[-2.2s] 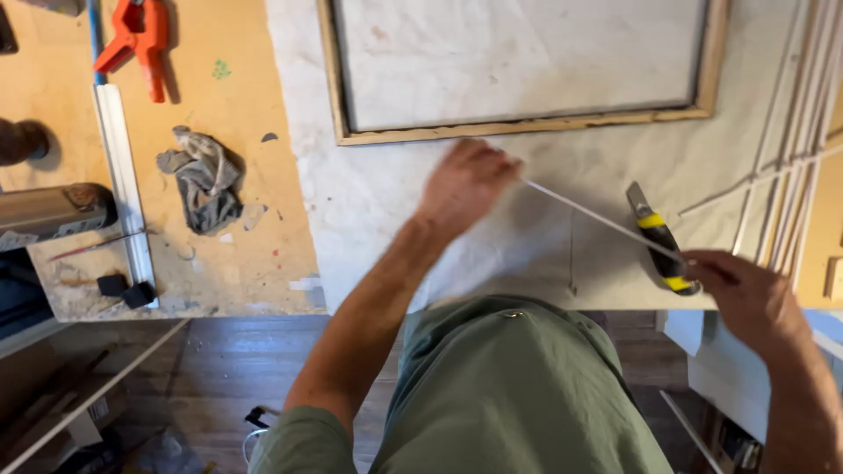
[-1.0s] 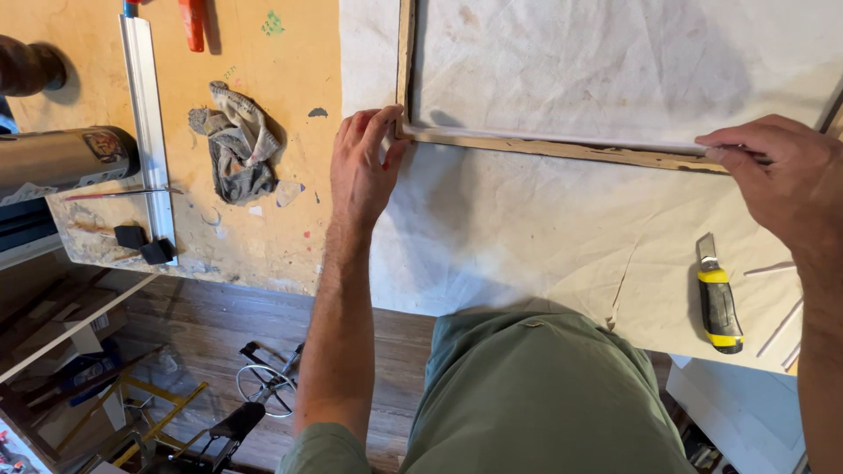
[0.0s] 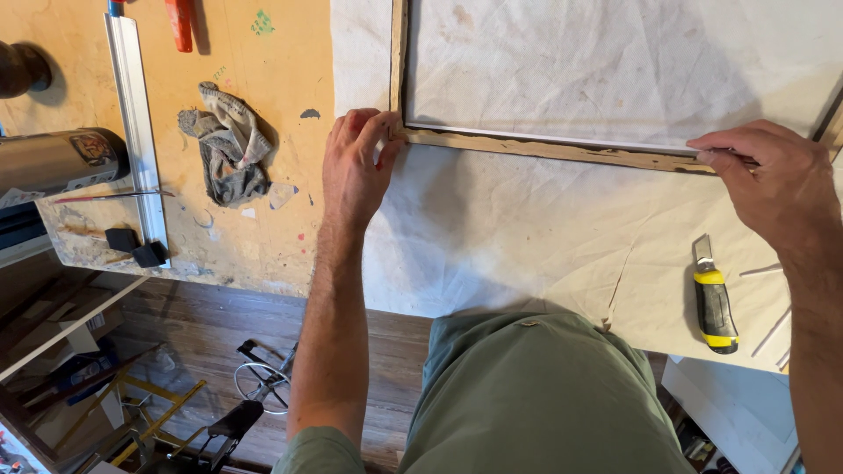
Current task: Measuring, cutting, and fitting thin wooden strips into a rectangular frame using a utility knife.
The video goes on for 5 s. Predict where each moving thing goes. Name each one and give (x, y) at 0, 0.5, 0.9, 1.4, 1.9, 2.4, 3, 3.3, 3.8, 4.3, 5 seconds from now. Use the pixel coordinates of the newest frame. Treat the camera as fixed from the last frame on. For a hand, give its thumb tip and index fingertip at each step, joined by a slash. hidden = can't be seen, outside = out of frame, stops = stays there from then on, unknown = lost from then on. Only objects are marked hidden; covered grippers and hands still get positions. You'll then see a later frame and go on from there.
yellow and black utility knife: (713, 299) (713, 299) (713, 299) (713, 299) (713, 299) (713, 299) (699, 286) (684, 302) (796, 228) (776, 218) (767, 218)
thin white wooden strip: (580, 141) (579, 146) (586, 149) (604, 152) (613, 156) (635, 154) (646, 146) (652, 147) (663, 145) (676, 145) (660, 144)
left hand: (392, 140)/(396, 118) (393, 136)/(401, 120) (403, 139)/(402, 129) (405, 136)/(404, 129) (406, 142)/(406, 134) (637, 162)/(624, 153) (797, 170)/(803, 164) (802, 175)/(810, 164) (800, 168)/(828, 147) (802, 169)/(836, 148) (799, 169)/(829, 146)
right hand: (705, 147)/(695, 141) (698, 153)/(685, 149) (705, 164)/(695, 151) (821, 178)/(842, 177) (815, 171)/(833, 181) (810, 168)/(830, 175) (734, 273)/(762, 257) (700, 324)/(738, 298) (828, 250)/outside (818, 245)/outside (813, 240)/outside

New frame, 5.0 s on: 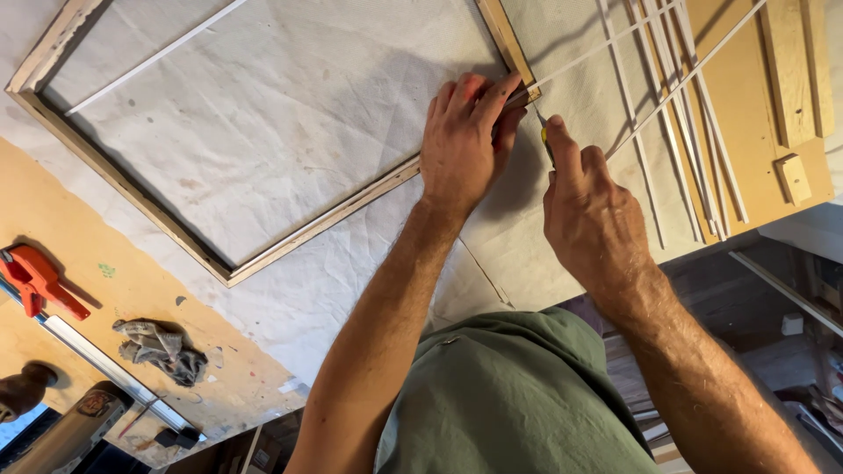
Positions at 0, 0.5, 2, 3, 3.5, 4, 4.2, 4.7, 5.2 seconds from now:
yellow and black utility knife: (551, 147) (555, 235) (561, 250) stops
thin white wooden strip: (379, 182) (371, 188) (330, 219) (357, 203) (356, 209) stops
left hand: (518, 107)/(516, 77) (520, 114)/(513, 89) (408, 189)/(397, 185) (333, 233)/(319, 234) (251, 288)/(233, 287) (247, 286)/(235, 290) (252, 286)/(232, 289) (252, 289)/(226, 294) (248, 288)/(224, 295)
right hand: (557, 171)/(552, 121) (562, 255)/(568, 216) (516, 118)/(508, 104) (493, 143)/(489, 119) (498, 145)/(493, 122) (495, 150)/(489, 126) (496, 151)/(488, 126) (497, 150)/(491, 126) (496, 147)/(517, 106)

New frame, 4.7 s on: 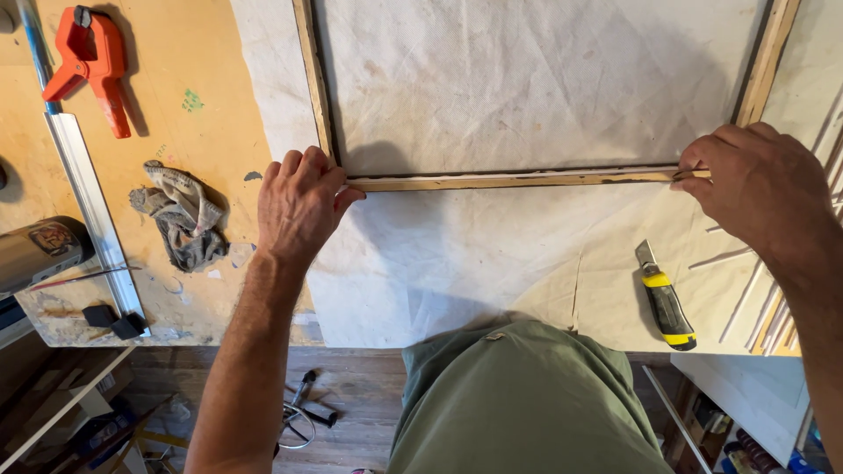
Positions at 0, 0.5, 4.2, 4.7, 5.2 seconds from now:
rectangular wooden frame: (543, 66) (543, 66) (559, 18) (570, 7) (555, 17)
thin white wooden strip: (524, 174) (523, 175) (555, 155) (559, 144) (548, 162)
left hand: (360, 196)/(333, 187) (359, 193)/(333, 187) outside outside outside
right hand: (680, 190)/(692, 167) (681, 187)/(718, 163) unknown

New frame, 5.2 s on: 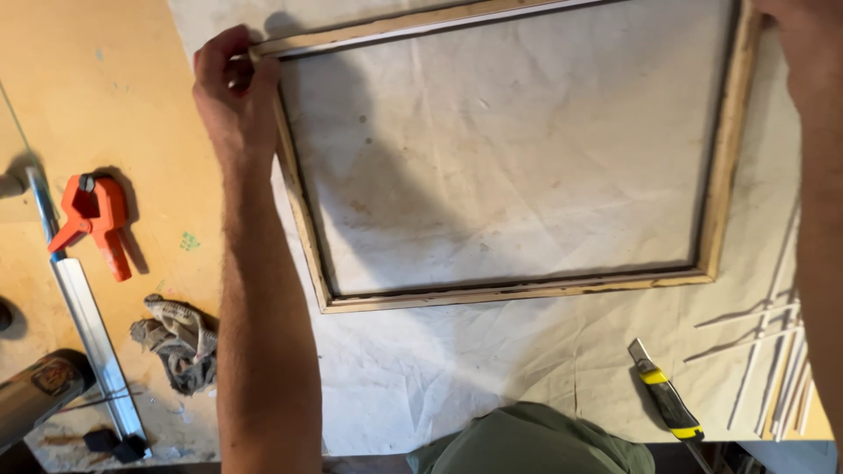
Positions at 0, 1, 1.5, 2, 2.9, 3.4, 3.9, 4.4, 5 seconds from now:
rectangular wooden frame: (507, 151) (497, 191) (503, 184) (498, 158) (500, 279) (491, 311) stops
yellow and black utility knife: (665, 394) (703, 401) (782, 371) stops
thin white wooden strip: (516, 286) (516, 313) (475, 306) (470, 293) (358, 246) stops
short white strip offcut: (751, 342) (751, 342) (751, 342) (751, 342) (751, 342) (797, 329) (510, 391) (506, 381) (497, 374)
short white strip offcut: (751, 313) (751, 313) (751, 313) (751, 313) (751, 313) (751, 313) (751, 313) (751, 313) (795, 279)
left hand: (264, 63)/(251, 31) (477, 337)/(478, 324) (540, 315)/(558, 296) (537, 325)/(552, 316) (374, 295)/(350, 275) (371, 326)/(340, 316) (358, 381)/(351, 371) (459, 409)/(467, 397) (449, 396)/(460, 392)
right hand: outside/(795, 8) (680, 409)/(708, 386) (795, 266)/outside (736, 38)/(721, 57) (619, 354)/(641, 341) (705, 347)/(696, 352) (576, 437)/(574, 419) (555, 380)/(554, 369) (757, 277)/(768, 261)

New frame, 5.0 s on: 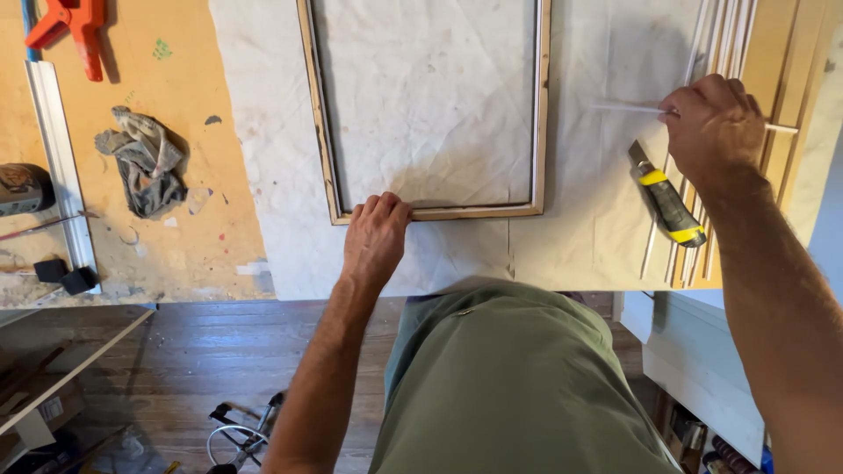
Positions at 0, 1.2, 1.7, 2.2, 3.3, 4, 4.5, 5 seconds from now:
yellow and black utility knife: (666, 199) (666, 199) (664, 187) (769, 143) (759, 157) stops
short white strip offcut: (441, 208) (478, 146) (252, 114) (195, 89) stops
short white strip offcut: (695, 116) (475, 100) (206, 38) (174, 59) stops
long thin white wooden strip: hidden (683, 125) (683, 125) (683, 125) (480, 216) (547, 200) (521, 202) (526, 200)
left hand: (395, 217)/(405, 215) (494, 171)/(493, 164) (229, 64)/(244, 59) (228, 130)/(192, 108) (309, 145)/(340, 153) (321, 197)/(308, 181) (326, 188)/(321, 174) (347, 220)/(341, 220)
right hand: (664, 114)/(673, 98) (503, 144)/(498, 136) (639, 200)/(678, 164) (737, 153)/(777, 143) (647, 270)/(636, 262) (504, 199)/(505, 202) (466, 202)/(469, 206) (465, 199)/(466, 206)

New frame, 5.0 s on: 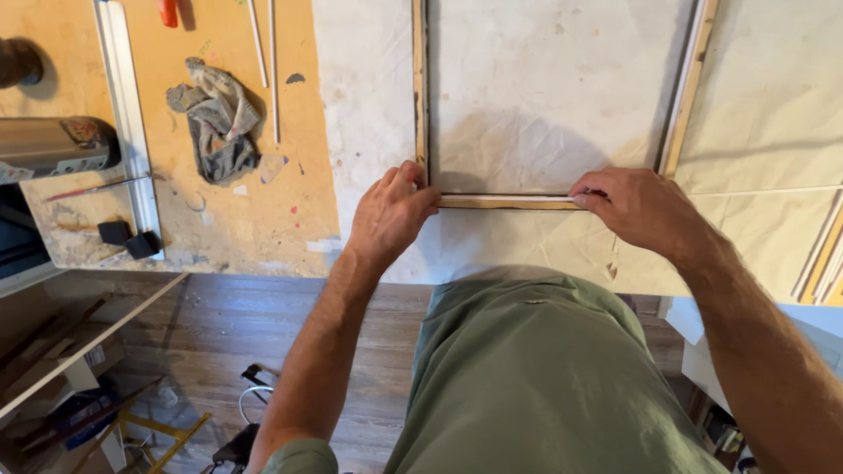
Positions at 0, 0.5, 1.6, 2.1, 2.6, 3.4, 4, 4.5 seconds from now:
yellow and black utility knife: outside outside outside outside outside (658, 251) (651, 249) (646, 249)
long thin white wooden strip: (645, 196) (682, 205) (720, 204) (704, 207) (710, 208) (738, 210) stops
left hand: (432, 205)/(427, 204) (437, 207)/(434, 202) (649, 203)/(650, 199) (645, 200)/(643, 209) (646, 208)/(648, 212) (670, 210)/(656, 211) stops
right hand: (580, 192)/(574, 198) (688, 201)/(690, 208) (756, 161)/(757, 153) outside outside (643, 267)/(665, 246) (638, 268)/(658, 244) (636, 268)/(654, 247)

